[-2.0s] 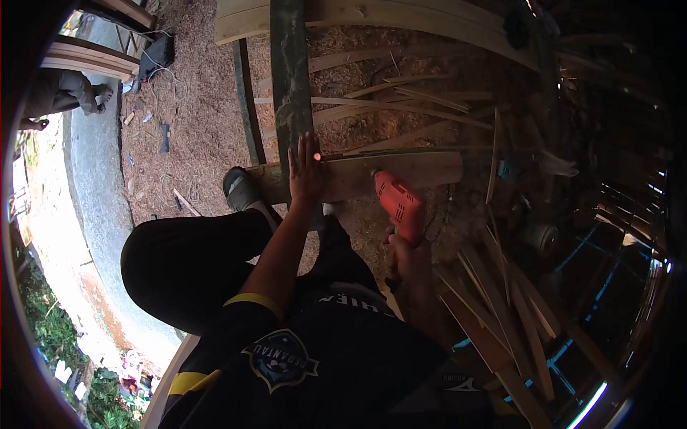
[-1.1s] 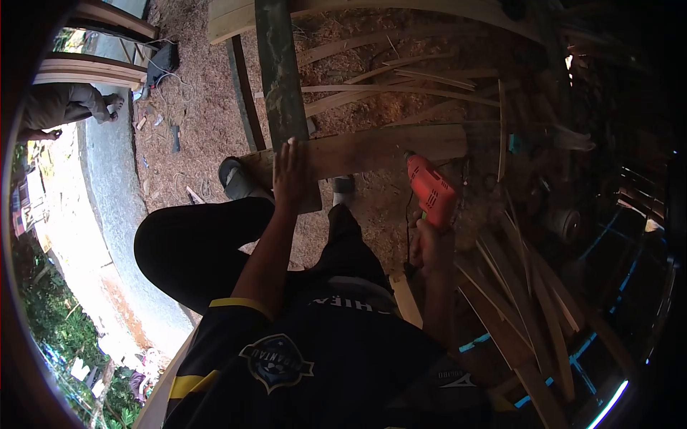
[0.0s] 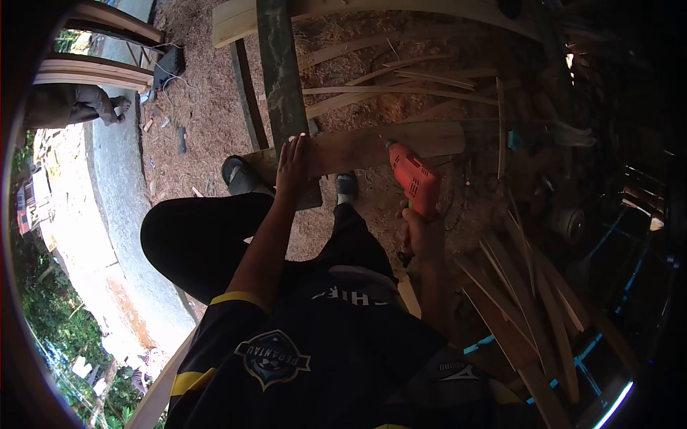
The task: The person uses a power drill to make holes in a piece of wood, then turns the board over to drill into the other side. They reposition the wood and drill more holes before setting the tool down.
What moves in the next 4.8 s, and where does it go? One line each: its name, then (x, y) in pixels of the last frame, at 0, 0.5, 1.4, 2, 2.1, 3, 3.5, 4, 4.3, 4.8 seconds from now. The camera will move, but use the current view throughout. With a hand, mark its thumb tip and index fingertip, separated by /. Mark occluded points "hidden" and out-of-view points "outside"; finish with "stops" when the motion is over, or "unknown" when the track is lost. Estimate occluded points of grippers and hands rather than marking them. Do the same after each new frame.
red power drill: (415, 182) (406, 184) (342, 153) (330, 147) (329, 148) (388, 174) (429, 172) (465, 210) (492, 217) (492, 150)
left hand: (318, 175)/(307, 138) (315, 173)/(308, 137) (301, 145)/(301, 139) (315, 125)/(310, 125) (317, 123)/(305, 120) (327, 177)/(307, 134) (333, 207)/(320, 168) (349, 229)/(340, 215) (405, 224)/(399, 211) (460, 145)/(454, 119)
right hand: (406, 212)/(403, 206) (400, 219)/(397, 217) (329, 179)/(336, 189) (316, 173)/(321, 182) (314, 172)/(319, 183) (379, 205)/(381, 210) (426, 203)/(425, 203) (468, 248)/(469, 242) (497, 250)/(502, 241) (505, 169)/(512, 159)

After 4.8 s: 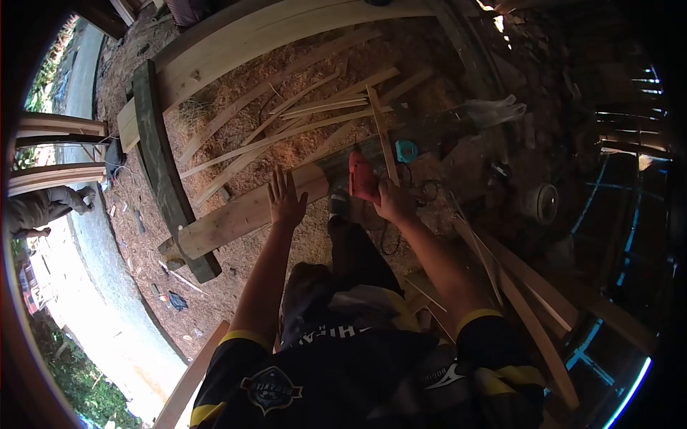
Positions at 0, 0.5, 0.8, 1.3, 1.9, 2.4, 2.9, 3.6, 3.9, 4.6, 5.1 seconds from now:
red power drill: (363, 178) (356, 166) stops
short notched wooden board: (254, 209) (257, 211) (257, 211) (257, 211) (256, 211) (256, 210) (247, 213) (235, 219) (236, 216) (237, 218) (231, 205)
right hand: (376, 199)/(381, 184) (368, 181)/(373, 166) (366, 180)/(372, 169) (366, 183)/(372, 168) (365, 184)/(371, 163) (359, 192)/(365, 158) (276, 217)/(266, 185) (231, 235)/(208, 209) (232, 235)/(209, 207) (231, 237)/(211, 216) (222, 218)/(209, 203)

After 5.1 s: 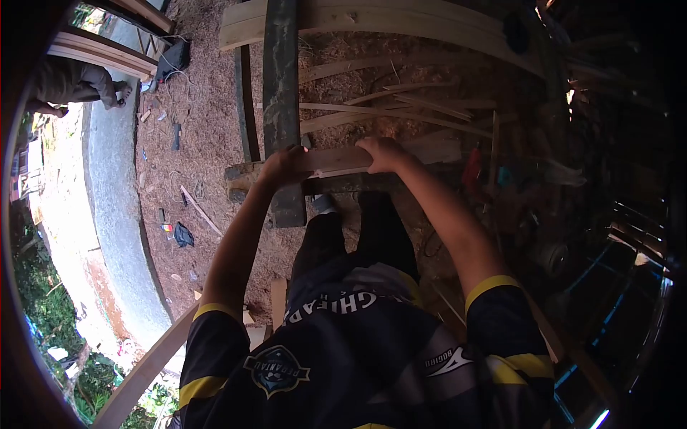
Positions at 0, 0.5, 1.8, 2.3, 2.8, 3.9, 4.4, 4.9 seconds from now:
short notched wooden board: (369, 158) (371, 159) (361, 176) stops
left hand: (310, 175)/(305, 151) (315, 179)/(306, 161) (284, 167)/(287, 167) (282, 169)/(281, 162) (299, 195)/(282, 165) (296, 171)/(288, 162) (296, 181)/(290, 158) (298, 188)/(286, 155)
right hand: (370, 167)/(360, 146) (363, 177)/(347, 146) (339, 184)/(340, 156) (331, 194)/(316, 156) (332, 197)/(316, 160) stops

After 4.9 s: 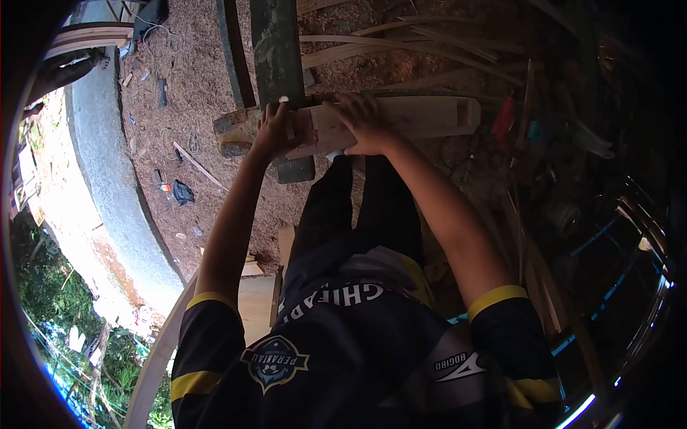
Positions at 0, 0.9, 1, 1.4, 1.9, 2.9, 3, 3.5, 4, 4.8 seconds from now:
red power drill: (503, 120) (503, 120) (503, 120) (503, 120) (507, 119) (548, 143) (551, 146) (540, 148) (465, 156) (434, 146)
short notched wooden board: (378, 121) (383, 121) (382, 118) (392, 118) (413, 118) (464, 113) (464, 113) (459, 112) (438, 112) (441, 111)
left hand: (303, 137)/(286, 98) (308, 129)/(293, 104) (304, 124)/(287, 104) (390, 128)/(381, 91) (411, 137)/(422, 91) (468, 129)/(479, 94) (468, 128)/(480, 93) (411, 139)/(405, 85) (374, 120)/(373, 91) (356, 109)/(358, 94)
right hand: (347, 152)/(325, 102) (349, 153)/(327, 103) (352, 150)/(334, 102) (475, 147)/(500, 124) (501, 137)/(519, 118) (542, 162)/(548, 147) (544, 165)/(551, 149) (535, 180)/(533, 173) (465, 188)/(460, 182) (430, 177)/(424, 176)

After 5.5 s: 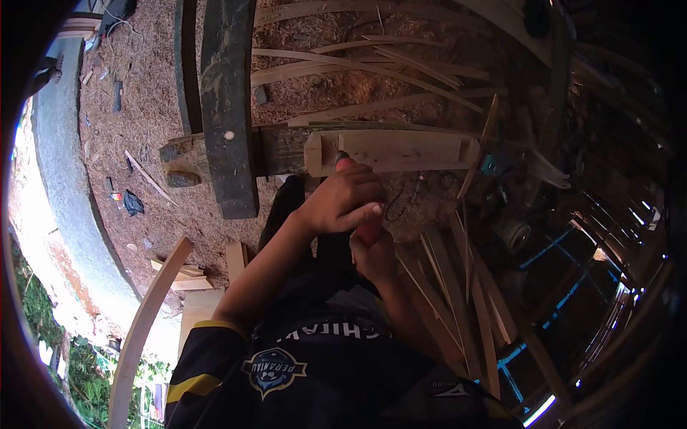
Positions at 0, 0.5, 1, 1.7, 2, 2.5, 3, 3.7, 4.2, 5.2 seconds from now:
red power drill: (362, 204) (357, 195) (355, 192) (356, 192) (356, 192) (358, 191) (361, 189) (358, 187) (350, 177) (346, 178)
left hand: (381, 209)/(379, 201) (376, 201)/(374, 196) (375, 197)/(370, 193) (376, 196)/(373, 190) (378, 195)/(373, 190) (379, 192)/(374, 189) (382, 186)/(379, 185) (378, 182)/(375, 183) (366, 168)/(367, 172) (353, 164)/(353, 168)
right hand: (351, 239)/(352, 233) (351, 235)/(353, 228) (353, 226)/(352, 233) (354, 226)/(354, 234) (354, 226)/(354, 232) (355, 226)/(356, 234) (358, 223)/(361, 232) (353, 220)/(353, 222) (346, 207)/(347, 209) (341, 205)/(346, 201)

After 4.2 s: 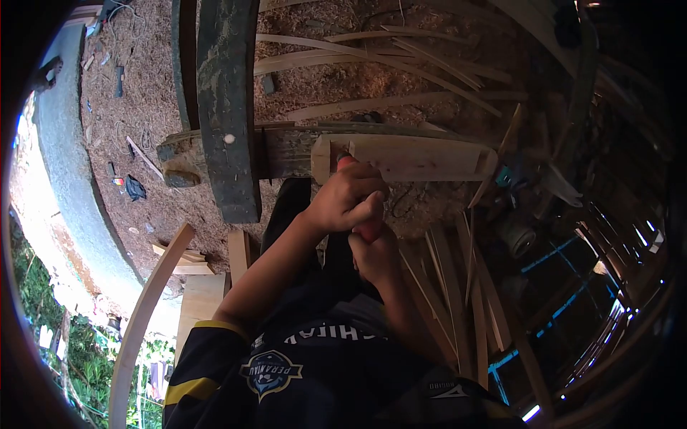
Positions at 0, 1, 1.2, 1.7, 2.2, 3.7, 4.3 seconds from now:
red power drill: (361, 202) (356, 202) (357, 201) (355, 196) (362, 205) (431, 211) (439, 222)
left hand: (379, 199)/(380, 198) (365, 192)/(365, 193) (367, 191)/(366, 193) (324, 144)/(326, 133) (316, 138)/(308, 121) (337, 156)/(336, 136) (340, 176)/(334, 143)
right hand: (353, 231)/(355, 233) (349, 229)/(354, 223) (347, 229)/(350, 219) (349, 230)/(354, 225) (354, 243)/(356, 236) (411, 251)/(413, 227) (420, 258)/(422, 236)

